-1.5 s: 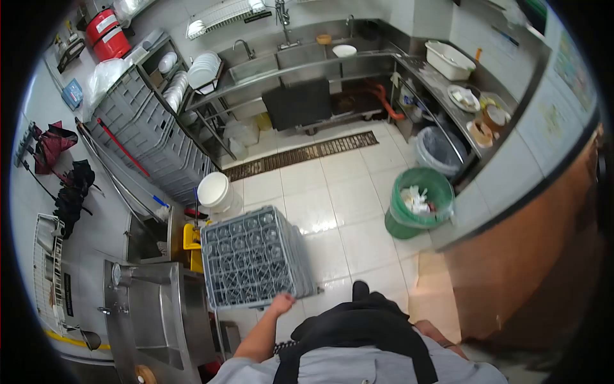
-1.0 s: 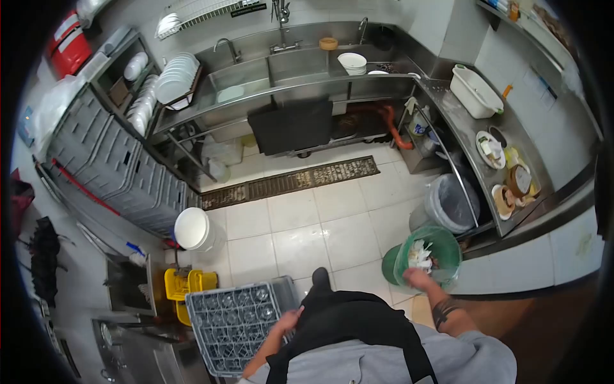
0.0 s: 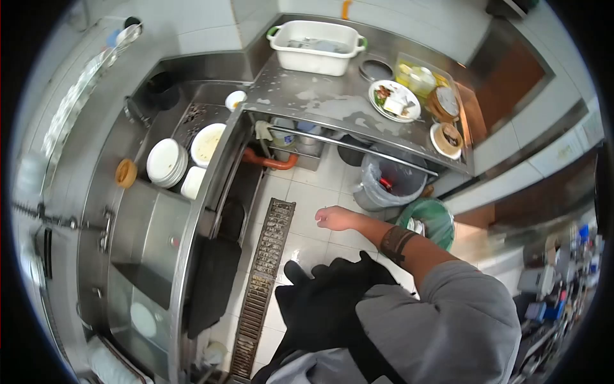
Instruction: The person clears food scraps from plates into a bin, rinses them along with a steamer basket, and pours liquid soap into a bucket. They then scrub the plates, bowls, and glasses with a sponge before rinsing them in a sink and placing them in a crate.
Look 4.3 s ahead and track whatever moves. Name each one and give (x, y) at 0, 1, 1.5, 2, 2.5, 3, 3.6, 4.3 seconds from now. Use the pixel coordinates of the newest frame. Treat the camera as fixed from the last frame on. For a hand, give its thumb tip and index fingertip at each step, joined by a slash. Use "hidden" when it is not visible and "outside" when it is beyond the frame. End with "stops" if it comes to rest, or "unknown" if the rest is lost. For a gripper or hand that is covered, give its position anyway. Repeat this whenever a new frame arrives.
small white ramekin: (393, 106) (400, 85) (384, 76) (223, 80) (141, 134) (251, 85) (405, 65) (408, 63)
left hand: (294, 337)/(294, 334) (331, 153)/(329, 154) (273, 128)/(271, 125) (157, 114)/(147, 108) (139, 137)/(143, 131) (152, 132)/(155, 128) (262, 84)/(264, 86) (375, 94)/(371, 89)
right hand: (321, 223)/(321, 218) (386, 99)/(406, 91) (378, 90)/(395, 76) (237, 94)/(234, 74) (138, 135)/(141, 136) (161, 117)/(158, 116) (405, 68)/(410, 67) (409, 101)/(407, 94)

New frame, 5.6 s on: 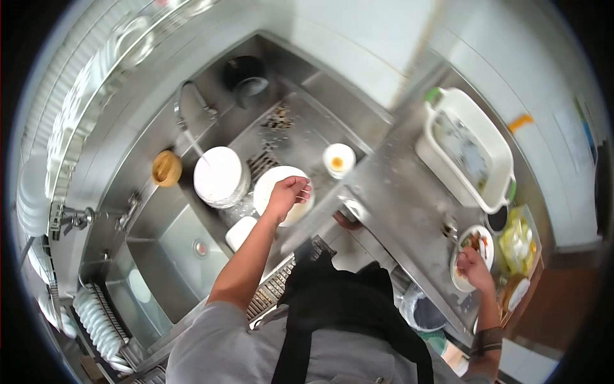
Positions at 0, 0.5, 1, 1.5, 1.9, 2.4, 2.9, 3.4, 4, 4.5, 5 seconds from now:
large white dinner plate: (473, 255) (473, 255) (473, 255) (473, 255) (473, 255) (464, 252) (461, 321) (429, 366) (427, 361) (437, 362) (383, 267)
metal cutlery bunch: (452, 233) (202, 147) (201, 154) (310, 174) (491, 163) hidden hidden hidden hidden hidden hidden
crumpled white napkin: (478, 260) (478, 260) (478, 260) (478, 260) (478, 260) (478, 260) (478, 260) (422, 345) (421, 339) hidden hidden
left hand: (304, 179)/(308, 180) (197, 138)/(200, 134) (198, 152)/(201, 144) (214, 127)/(217, 125) (346, 174)/(351, 165) (457, 274)/(455, 265) (456, 332)/(469, 317) (435, 377)/(444, 369) (438, 370)/(443, 362) (437, 369)/(449, 351) (336, 288)/(356, 264)
right hand: (459, 258)/(460, 255) (213, 157)/(214, 151) (210, 167)/(210, 167) (307, 188)/(306, 188) (484, 205)/(492, 200) (472, 284)/(470, 281) (452, 352)/(460, 357) (436, 370)/(445, 370) (436, 364)/(440, 362) (434, 373)/(433, 370) (407, 302)/(418, 278)

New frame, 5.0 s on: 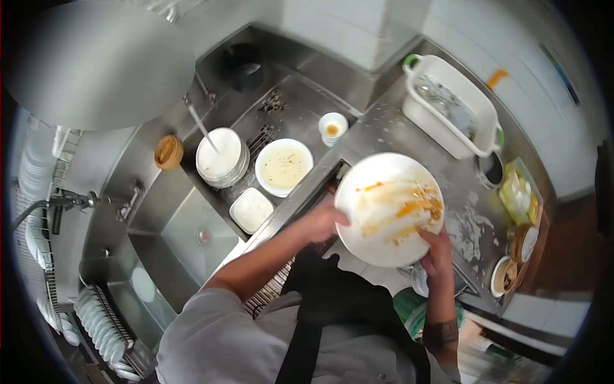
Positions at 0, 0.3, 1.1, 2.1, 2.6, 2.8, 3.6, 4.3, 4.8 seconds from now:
large white dinner plate: (389, 209) (296, 148) (268, 143) (237, 153) hidden hidden hidden hidden hidden
stack of round white plates: (223, 156) (223, 156) (219, 151) (208, 148) (216, 155) stops
left hand: (346, 223)/(362, 200) (246, 148)/(261, 149) (217, 165)/(220, 166) (209, 166)/(214, 162) (217, 174)/(219, 173) (218, 172)/(224, 178) (296, 119)/(295, 116) (474, 234)/(477, 233) (463, 230)/(465, 229)
right hand: (420, 230)/(425, 207) (321, 147)/(321, 131) (281, 138)/(283, 124) (240, 152)/(244, 145) (196, 126)/(194, 126) (186, 113)/(189, 115) (446, 204)/(447, 200) (510, 290)/(508, 294) (516, 291)/(513, 294)

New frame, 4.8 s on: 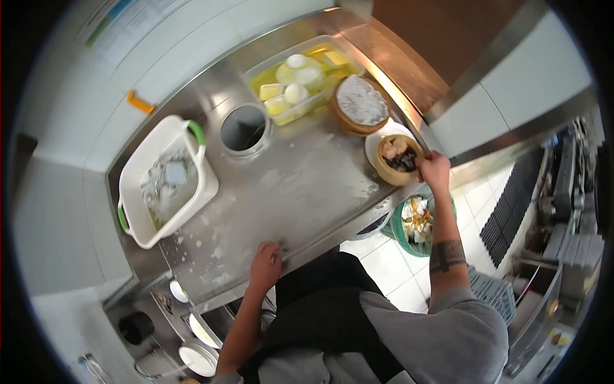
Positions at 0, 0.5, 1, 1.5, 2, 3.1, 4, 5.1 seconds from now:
small bamboo steamer with food: (399, 157) (240, 301) outside hidden hidden hidden hidden hidden
small white plate: (384, 140) (384, 140) (384, 140) (384, 140) (384, 140) (384, 140) (384, 140) (369, 165)
left hand: (278, 251)/(279, 246) (242, 332)/(238, 321) outside unknown
right hand: (420, 156)/(423, 160) (249, 301)/(247, 295) outside outside outside outside (321, 315)/(320, 309) (385, 171)/(382, 162)

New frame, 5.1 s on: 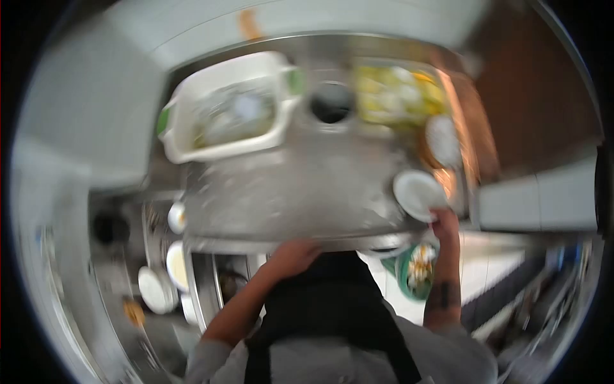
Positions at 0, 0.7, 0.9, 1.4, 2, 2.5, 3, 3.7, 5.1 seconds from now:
small white plate: (420, 195) (159, 277) (172, 278) (180, 263) stops
large bamboo steamer: (439, 142) (439, 142) (439, 142) (439, 142) (409, 173) (434, 238) (324, 207) (144, 303) (128, 317)
white paper steamer liner: (443, 140) (443, 140) (443, 140) (443, 140) (413, 170) (452, 252) (424, 260) hidden hidden
left hand: (318, 250)/(317, 245) (155, 289)/(156, 287) (166, 283)/(170, 280) (168, 273)/(168, 273) (354, 186)/(365, 177) (433, 232)/(437, 227) (288, 207)/(299, 193) (141, 317)/(140, 309) (126, 330)/(128, 324)
right hand: (432, 207)/(432, 199) (192, 249)/(195, 247) (209, 243)/(212, 242) (420, 176)/(416, 176) (432, 199)/(438, 190) (459, 257)/(465, 260) (466, 263)/(468, 261) (160, 285)/(156, 280) (135, 330)/(132, 330)

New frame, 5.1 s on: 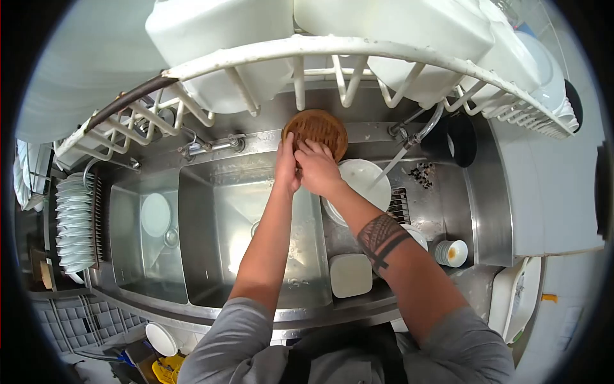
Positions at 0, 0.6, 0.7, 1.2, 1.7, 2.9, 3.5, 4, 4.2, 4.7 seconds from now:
pair of clear glasses: outside outside outside outside outside (487, 287) (487, 280) stops
stack of small sauce dishes: outside outside outside outside outside (464, 355) (468, 287) (411, 241) (381, 217) (361, 204)
small white sauce dish: hidden hidden hidden hidden hidden hidden hidden (424, 225) (418, 205) (373, 168)
left hand: (291, 132)/(297, 132) (310, 141)/(282, 142) (368, 172)/(365, 165) (436, 192)/(427, 191) outside (489, 299)/(490, 297) (495, 276)/(491, 280) (417, 211)/(426, 212) (390, 204)/(398, 203) (373, 199)/(374, 195)
right hand: (304, 167)/(299, 153) (361, 148)/(361, 147) (397, 150)/(397, 146) (467, 351)/(468, 348) outside (472, 368)/(472, 365) (489, 302)/(493, 296) (416, 241)/(426, 211) (408, 217)/(423, 189) (384, 165)/(373, 153)

